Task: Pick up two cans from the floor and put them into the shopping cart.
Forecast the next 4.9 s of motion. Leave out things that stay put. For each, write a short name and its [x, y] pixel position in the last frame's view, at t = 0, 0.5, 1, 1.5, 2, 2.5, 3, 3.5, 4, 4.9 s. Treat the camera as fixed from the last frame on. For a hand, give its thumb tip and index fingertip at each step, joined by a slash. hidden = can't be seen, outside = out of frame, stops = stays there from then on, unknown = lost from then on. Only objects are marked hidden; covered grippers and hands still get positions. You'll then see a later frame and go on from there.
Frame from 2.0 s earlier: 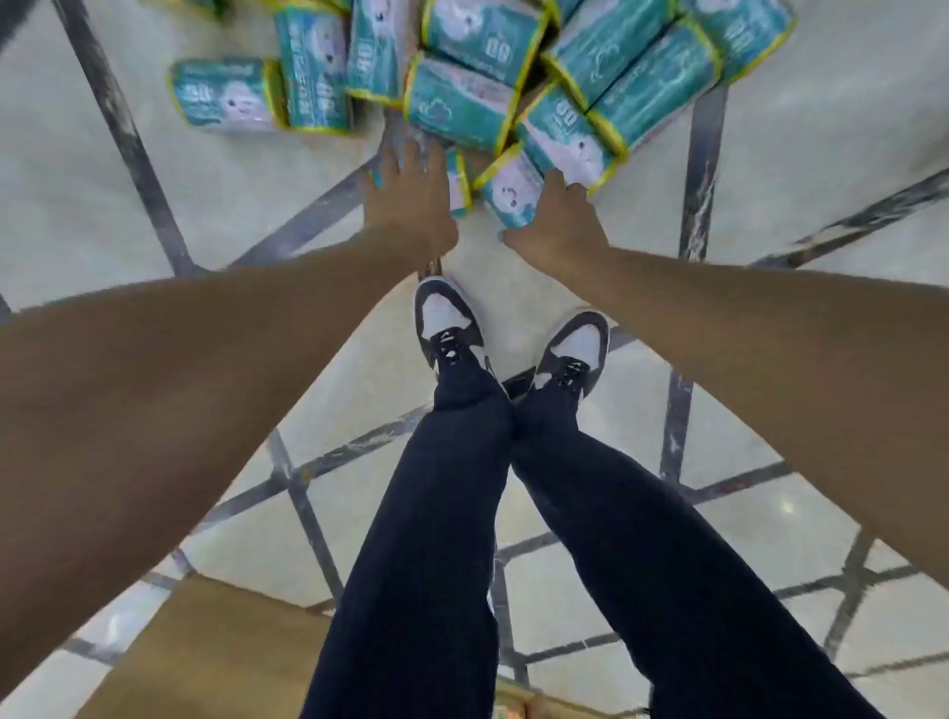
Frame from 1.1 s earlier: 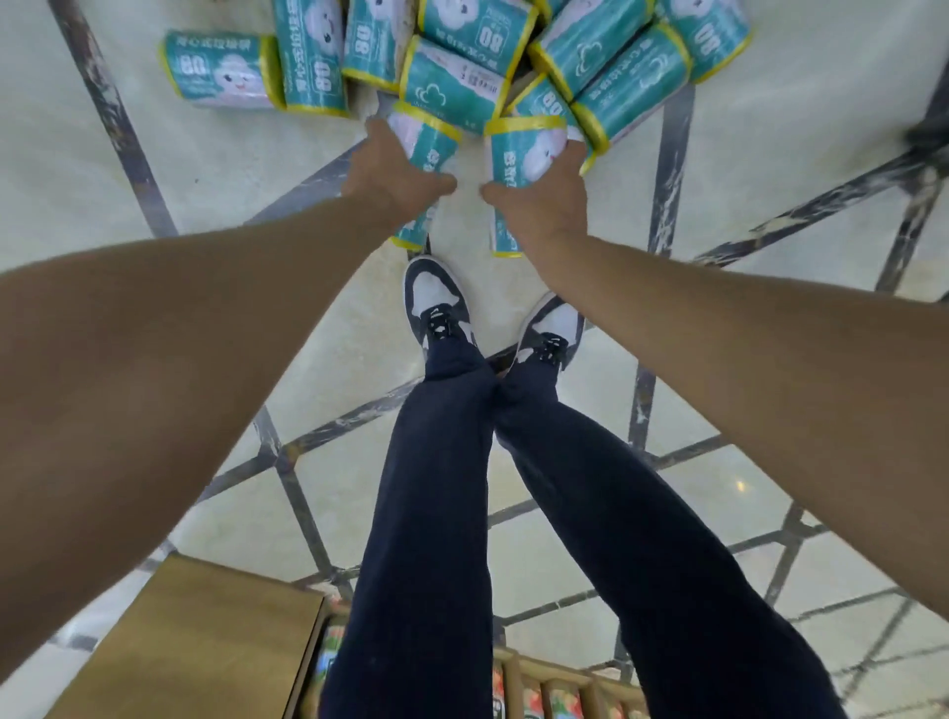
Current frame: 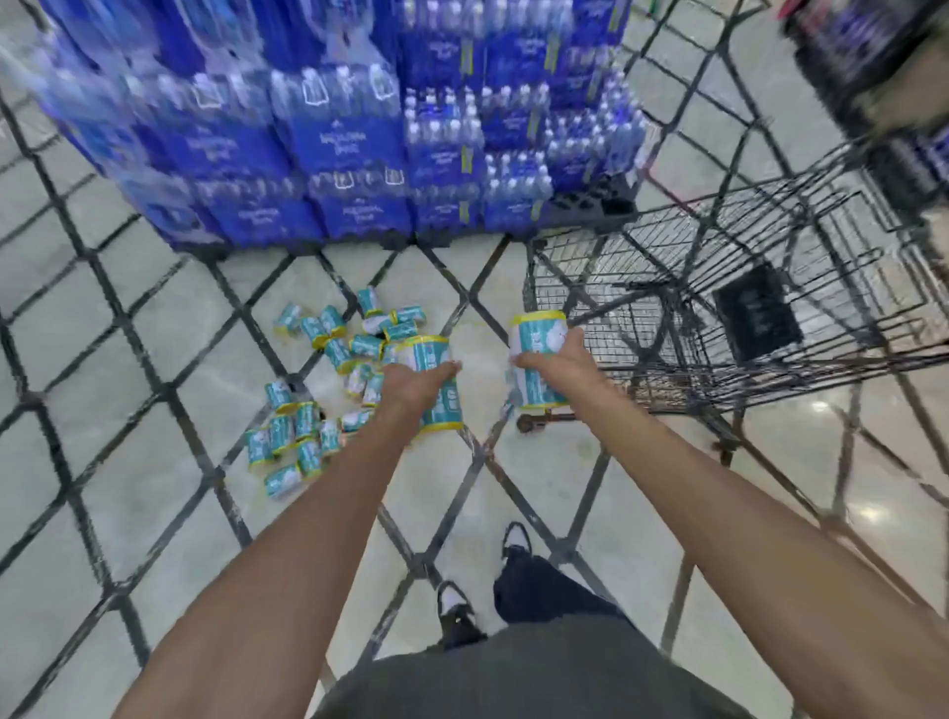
teal can with yellow ends: [432, 383] [638, 327] [667, 299] [636, 298] [635, 303] [647, 304] stops
teal can with yellow ends: [541, 360] [736, 328] [752, 298] [680, 294] [668, 305] stops
left hand: [467, 361]/[432, 377] [684, 308]/[631, 314] [698, 282]/[653, 294] [660, 283]/[620, 294] [653, 291]/[612, 293] [675, 275]/[652, 272] [637, 222]/[610, 208] [419, 405]/[379, 388] [318, 415]/[296, 396] [354, 451]/[355, 429]
right hand: [509, 357]/[550, 340] [711, 325]/[740, 313] [734, 295]/[761, 290] [664, 288]/[695, 288] [655, 304]/[679, 298] [703, 272]/[702, 267] [683, 213]/[675, 190] [475, 362]/[460, 326] [374, 383]/[374, 356] [387, 442]/[395, 423]

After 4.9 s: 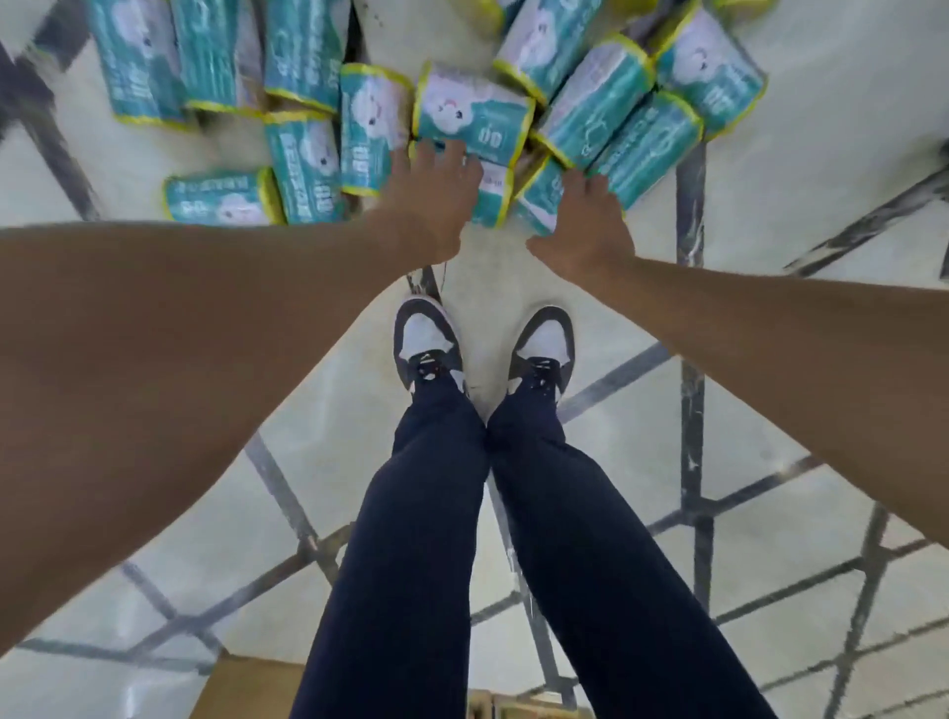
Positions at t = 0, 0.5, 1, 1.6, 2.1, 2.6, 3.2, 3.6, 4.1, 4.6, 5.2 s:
teal can with yellow ends: [463, 188] [456, 205] [496, 210] hidden hidden hidden hidden outside outside outside outside
teal can with yellow ends: [555, 203] [552, 226] [673, 268] hidden hidden hidden outside outside outside outside outside
left hand: [440, 231]/[458, 158] [455, 248]/[467, 171] [570, 213]/[443, 137] unknown
right hand: [533, 244]/[571, 187] [513, 255]/[559, 200] [635, 237]/[714, 211] unknown

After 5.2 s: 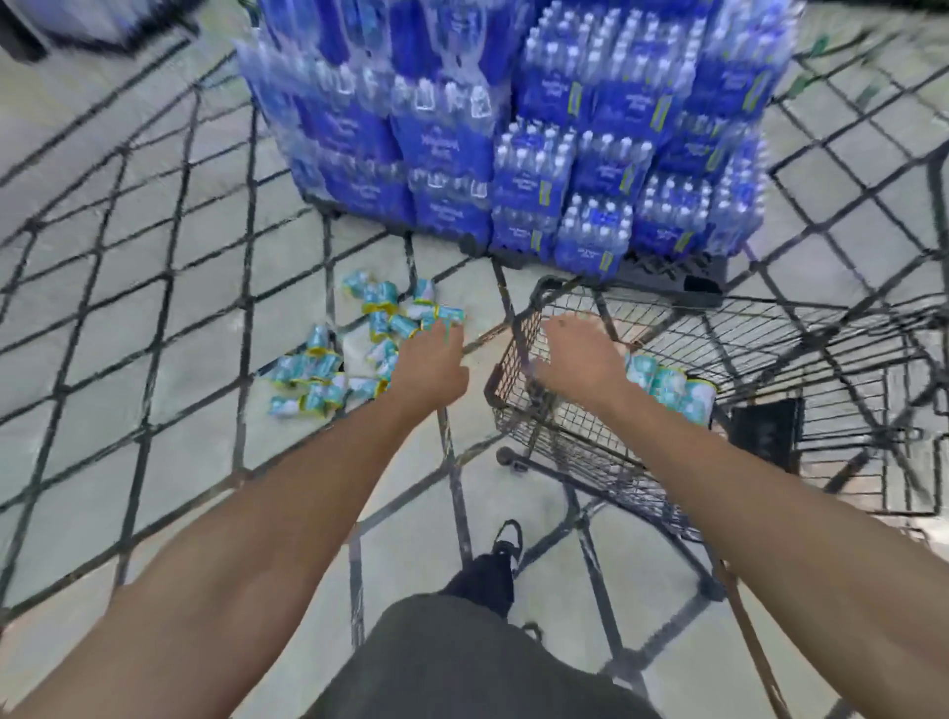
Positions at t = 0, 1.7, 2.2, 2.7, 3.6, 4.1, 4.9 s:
teal can with yellow ends: [286, 405] [286, 405] [286, 402] [282, 394] [190, 288] [298, 336] [552, 359]
teal can with yellow ends: [337, 390] [337, 390] [340, 389] [343, 388] [276, 302] [389, 354] [623, 391]
left hand: [460, 370]/[450, 343] [265, 402]/[265, 384] [285, 412]/[298, 395] [293, 395]/[281, 386] [207, 268]/[191, 273] [324, 327]/[312, 317] [583, 352]/[546, 339]
right hand: [536, 364]/[550, 338] [303, 364]/[326, 363] unknown

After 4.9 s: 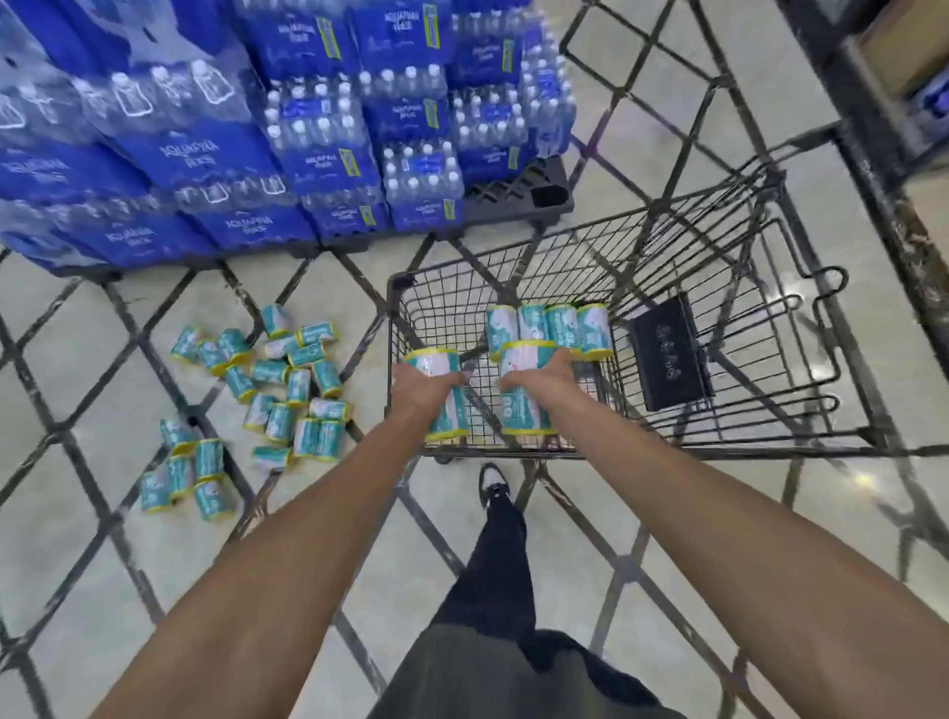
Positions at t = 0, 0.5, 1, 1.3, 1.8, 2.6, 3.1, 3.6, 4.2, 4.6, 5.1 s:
teal can with yellow ends: [439, 394] [437, 341] [437, 331] [445, 333] stops
teal can with yellow ends: [528, 388] [486, 336] [478, 323] [473, 329] stops
teal can with yellow ends: [212, 500] [212, 500] [212, 500] [212, 500] [212, 500] [212, 500] [212, 500] [212, 500] [208, 497] [207, 502] [142, 495]
teal can with yellow ends: [271, 458] [271, 458] [271, 458] [271, 458] [271, 458] [271, 458] [271, 458] [271, 458] [271, 456] [278, 454] [212, 457]
left hand: [468, 372]/[421, 371] [463, 323]/[423, 331] [454, 315]/[416, 320] [437, 322]/[425, 312] [435, 315]/[423, 305] [106, 577]/[82, 566] outside [68, 526]/[61, 532] [215, 489]/[194, 498] [219, 493]/[192, 499] [144, 476]/[130, 491]
right hand: [496, 384]/[543, 354] [467, 330]/[510, 313] [456, 318]/[493, 307] [478, 330]/[495, 310] [478, 313]/[487, 297] [187, 499]/[201, 453] [83, 557]/[97, 509] [150, 484]/[170, 452] [257, 476]/[262, 445] [263, 473]/[270, 442] [169, 464]/[213, 438]

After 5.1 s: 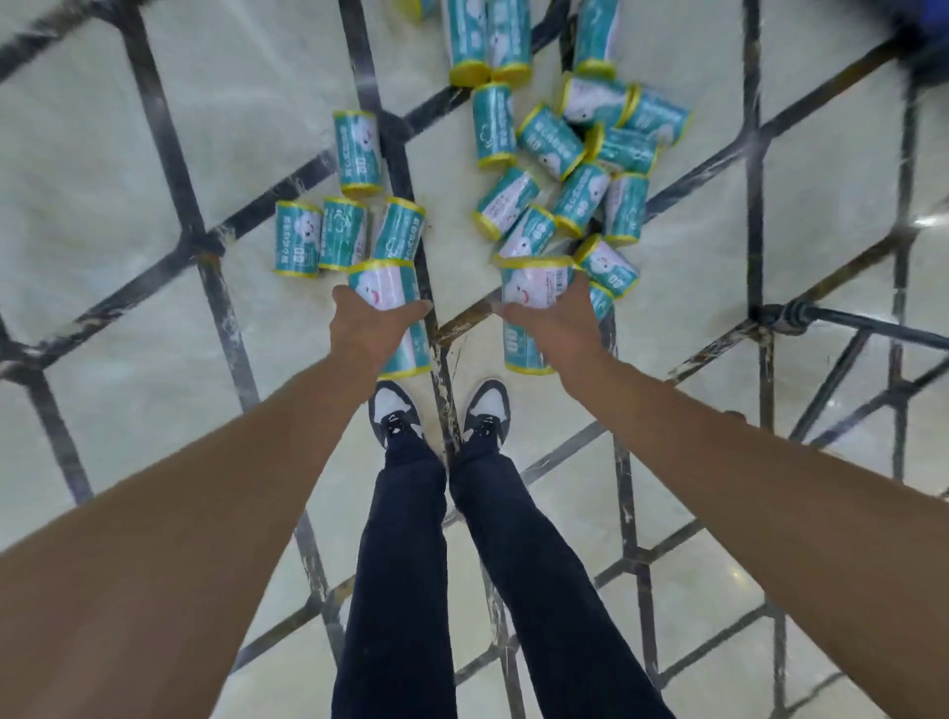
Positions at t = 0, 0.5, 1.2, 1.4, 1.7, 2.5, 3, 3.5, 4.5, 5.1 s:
teal can with yellow ends: [391, 317] hidden hidden hidden outside outside outside outside stops
teal can with yellow ends: [534, 314] outside hidden outside outside outside outside stops

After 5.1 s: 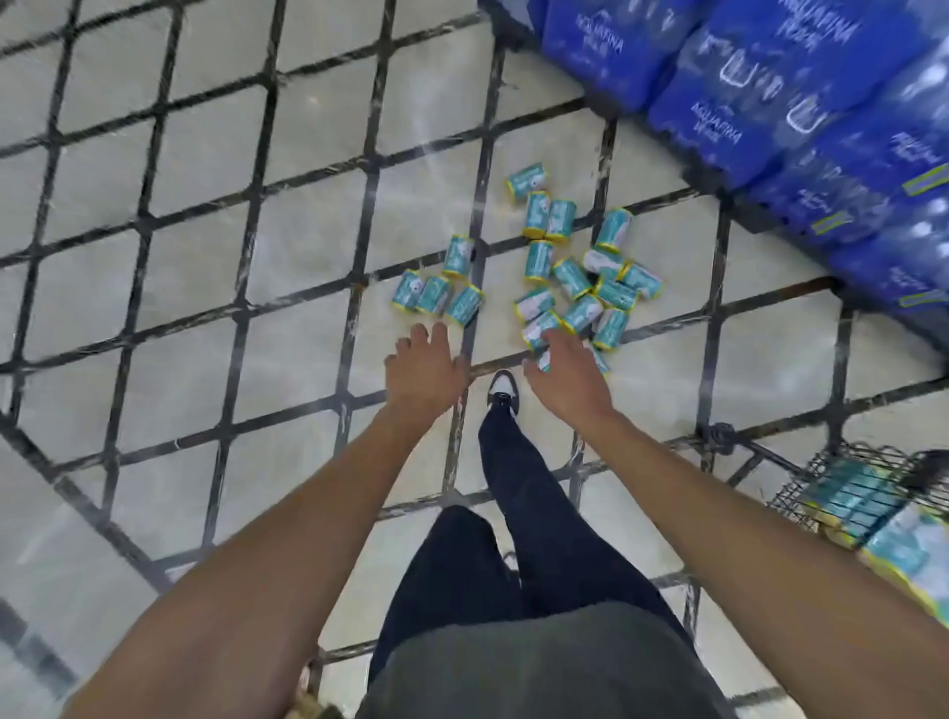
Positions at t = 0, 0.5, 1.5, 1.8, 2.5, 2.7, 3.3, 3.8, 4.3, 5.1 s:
teal can with yellow ends: [433, 295] [433, 295] [442, 287] [437, 277] [509, 377] [614, 492] outside outside [876, 604] outside
teal can with yellow ends: [464, 305] [464, 305] [477, 305] [491, 293] [626, 423] [737, 564] outside outside [889, 629] outside
left hand: [458, 356]/[437, 334] [432, 290]/[420, 282] [453, 295]/[428, 278] [454, 281]/[424, 267] [542, 388]/[498, 351] [645, 500]/[600, 449] outside outside/[920, 627] [888, 613]/[831, 556] outside
right hand: [527, 363]/[544, 342] [469, 290]/[490, 292] [463, 290]/[484, 296] [469, 270]/[495, 277] [596, 386]/[635, 376] [719, 530]/[741, 510] outside outside [894, 605]/[930, 626] outside

